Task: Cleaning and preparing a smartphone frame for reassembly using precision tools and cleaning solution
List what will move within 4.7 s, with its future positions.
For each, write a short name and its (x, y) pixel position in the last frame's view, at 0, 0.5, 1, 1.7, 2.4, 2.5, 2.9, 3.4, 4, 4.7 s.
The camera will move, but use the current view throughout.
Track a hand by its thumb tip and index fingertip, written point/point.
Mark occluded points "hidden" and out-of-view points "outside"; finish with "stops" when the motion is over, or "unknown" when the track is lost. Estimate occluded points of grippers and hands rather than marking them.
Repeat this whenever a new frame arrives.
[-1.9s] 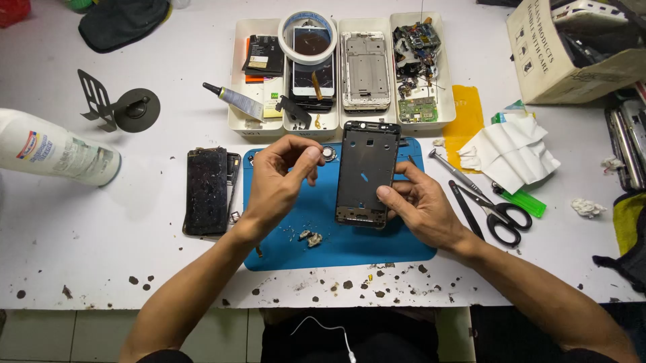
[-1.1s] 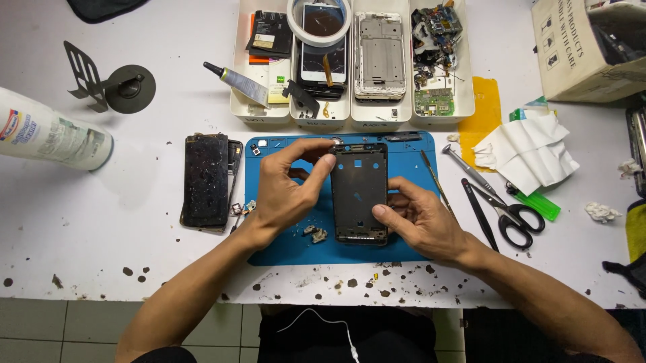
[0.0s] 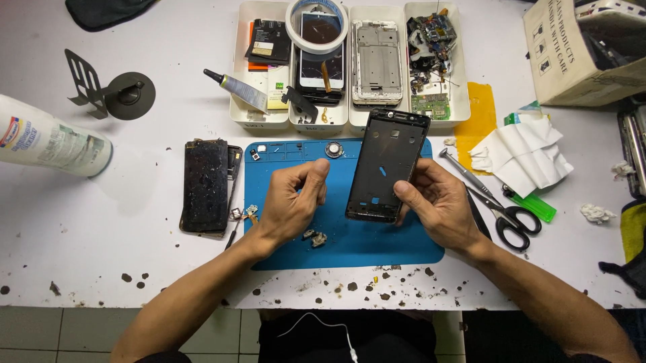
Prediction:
black smartphone frame: (387, 166) (377, 171) (370, 178) (371, 185) (383, 195) (386, 202) (372, 212) stops
left hand: (324, 161)/(326, 198) (346, 195)/(356, 172) (361, 213)/(354, 185) (315, 150)/(326, 169) (308, 139)/(315, 147) (304, 169)/(296, 197) (354, 252)/(357, 248) (360, 260)/(361, 247) (345, 258)/(331, 262) (301, 253)/(295, 242)
right hand: (399, 185)/(393, 171) (394, 188)/(386, 170) (395, 198)/(389, 179) (394, 208)/(389, 187) (407, 213)/(401, 193) (410, 216)/(403, 197) (391, 221)/(389, 204) (385, 229)/(397, 225) (501, 219)/(507, 210) (418, 257)/(426, 230)

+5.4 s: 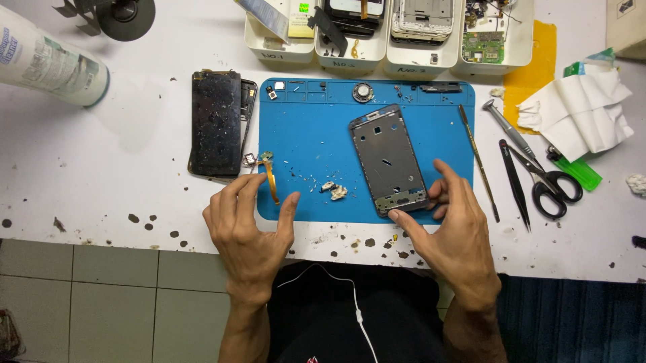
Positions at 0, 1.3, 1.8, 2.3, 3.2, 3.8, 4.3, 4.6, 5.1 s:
black smartphone frame: (389, 161) (439, 149) stops
cracked phone screen assembly: (218, 124) (211, 113) (202, 100) stops
orange flex cable: (271, 178) (245, 153) stops
dirty tissue scraps clump: (335, 191) (335, 191) (335, 191) (335, 191) (335, 191) (335, 191) (306, 200) stops
left hand: (297, 193)/(262, 177) (238, 154)/(235, 147) (252, 169)/(202, 135) (267, 197)/(251, 178) (217, 197)/(225, 175) (241, 183)/(249, 181) (237, 186)/(245, 189) (226, 188)/(235, 186) (229, 191)/(241, 212)
right hand: (393, 215)/(436, 160) (454, 183)/(477, 165) (432, 196)/(447, 168) (262, 251)/(291, 181) (267, 229)/(278, 173) (315, 220)/(332, 164) (283, 227)/(309, 166) (250, 220)/(269, 160) (291, 234)/(329, 174)

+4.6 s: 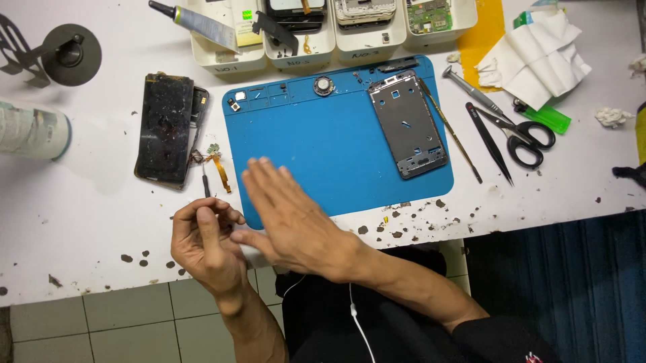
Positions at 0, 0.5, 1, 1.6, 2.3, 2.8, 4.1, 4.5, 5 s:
small white tissue wad: (489, 73) (489, 73) (489, 73) (489, 73) (451, 80) (395, 100) (365, 125) (367, 128) (367, 132)
black tweezers: (489, 143) (489, 143) (489, 143) (489, 143) (489, 143) (489, 143) (479, 83) (457, 109) (446, 112)
left hand: (205, 208)/(213, 205) (208, 211)/(225, 229) (216, 209)/(222, 209) (220, 205)/(225, 203) (359, 147)/(367, 124) (391, 113)/(399, 95) (364, 129)/(363, 127) (365, 131)/(363, 133) (362, 134)/(370, 119)
right hand: (235, 235)/(242, 172) (280, 239)/(304, 173) (258, 252)/(276, 177) (521, 76)/(519, 54) (456, 93)/(462, 60) (451, 109)/(447, 61) (473, 93)/(487, 71) (450, 120)/(466, 103) (439, 118)/(450, 107)

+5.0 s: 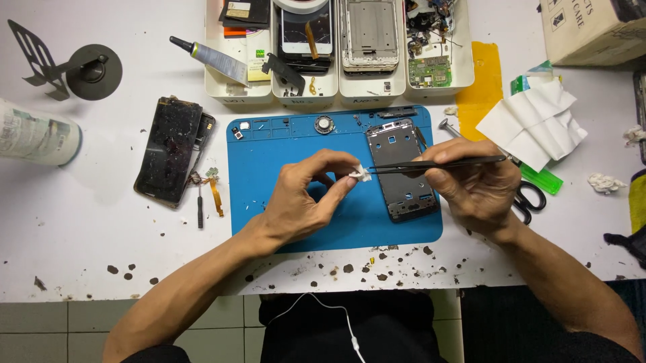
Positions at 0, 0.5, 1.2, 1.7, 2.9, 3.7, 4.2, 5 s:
black smartphone frame: (401, 170) (401, 170) (401, 170) (401, 170) (388, 171) (383, 190) (366, 195) (364, 194)
small white tissue wad: (360, 173) (357, 169) (359, 169) (402, 143) (386, 148) (387, 161) (370, 166) (368, 165)
black tweezers: (437, 164) (443, 162) (434, 165) (490, 122) (439, 114) (447, 121) (429, 136) (434, 136)
left hand: (354, 177)/(362, 164) (351, 172)/(352, 171) (353, 173)/(346, 155) (371, 196)/(372, 195) (370, 215)/(372, 217) (354, 238)/(355, 239) (322, 230)/(326, 232) (352, 188)/(364, 168)
right hand: (429, 171)/(440, 162) (435, 169)/(448, 156) (423, 169)/(423, 162) (473, 120)/(467, 119) (427, 116)/(422, 116) (439, 122)/(431, 119) (419, 138)/(413, 135) (432, 137)/(421, 128)

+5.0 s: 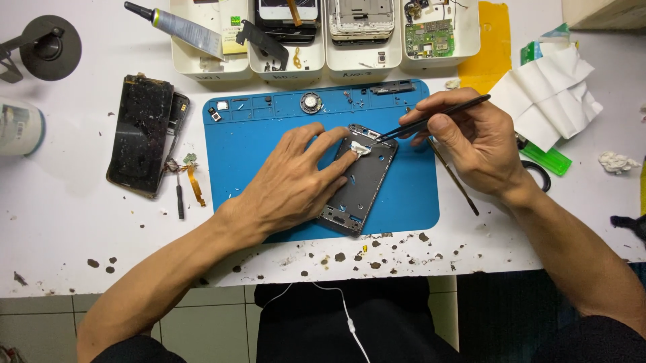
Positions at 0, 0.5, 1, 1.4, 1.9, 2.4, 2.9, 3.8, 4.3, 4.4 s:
small white tissue wad: (359, 149) (357, 150) (357, 150) (355, 150) (352, 153) (346, 130) (343, 130) (340, 174) (336, 170) (336, 170)
black tweezers: (432, 118) (427, 121) (418, 128) (410, 153) (416, 141) (406, 130) (402, 133) (411, 147) (408, 154) (411, 154)
left hand: (342, 175)/(355, 153) (326, 171)/(353, 159) (325, 175)/(351, 165) (327, 175)/(349, 164) (335, 178)/(341, 164) (331, 188)/(333, 170) (332, 187)/(333, 168) (336, 185)/(339, 180) (323, 170)/(331, 168) (323, 170)/(331, 168)
right hand: (430, 118)/(417, 108) (426, 118)/(415, 109) (416, 127)/(404, 117) (396, 157)/(382, 154) (387, 145)/(375, 142) (380, 128)/(369, 123) (375, 131)/(362, 126) (380, 158)/(370, 157) (388, 162)/(374, 154) (389, 164)/(374, 154)

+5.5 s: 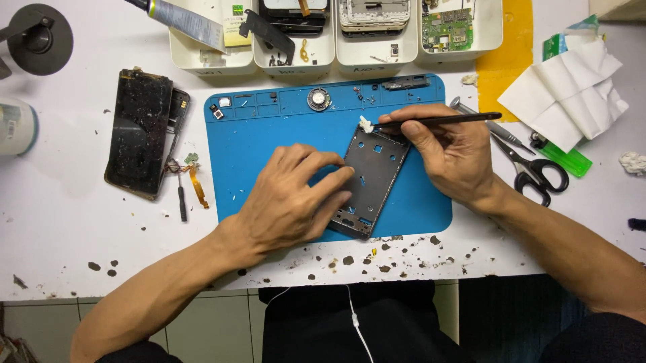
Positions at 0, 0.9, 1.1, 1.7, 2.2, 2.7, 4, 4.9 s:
small white tissue wad: (365, 124) (359, 126) (361, 121) (358, 128) (352, 146) (354, 183) (343, 166) (345, 171)
black tweezers: (437, 120) (425, 126) (426, 128) (422, 133) (417, 142) (426, 159) (434, 163) (428, 176)
left hand: (346, 188)/(350, 173) (347, 195)/(349, 174) (348, 194)/(349, 173) (348, 194)/(349, 173) (347, 193)/(349, 172) (348, 187)/(352, 187) (335, 164)/(345, 161) (341, 169)/(346, 167)
right hand: (401, 120)/(390, 113) (394, 124)/(381, 121) (396, 123)/(381, 119) (390, 127)/(378, 125) (386, 140)/(373, 138) (392, 171)/(379, 167) (406, 168)/(390, 164) (402, 181)/(383, 167)

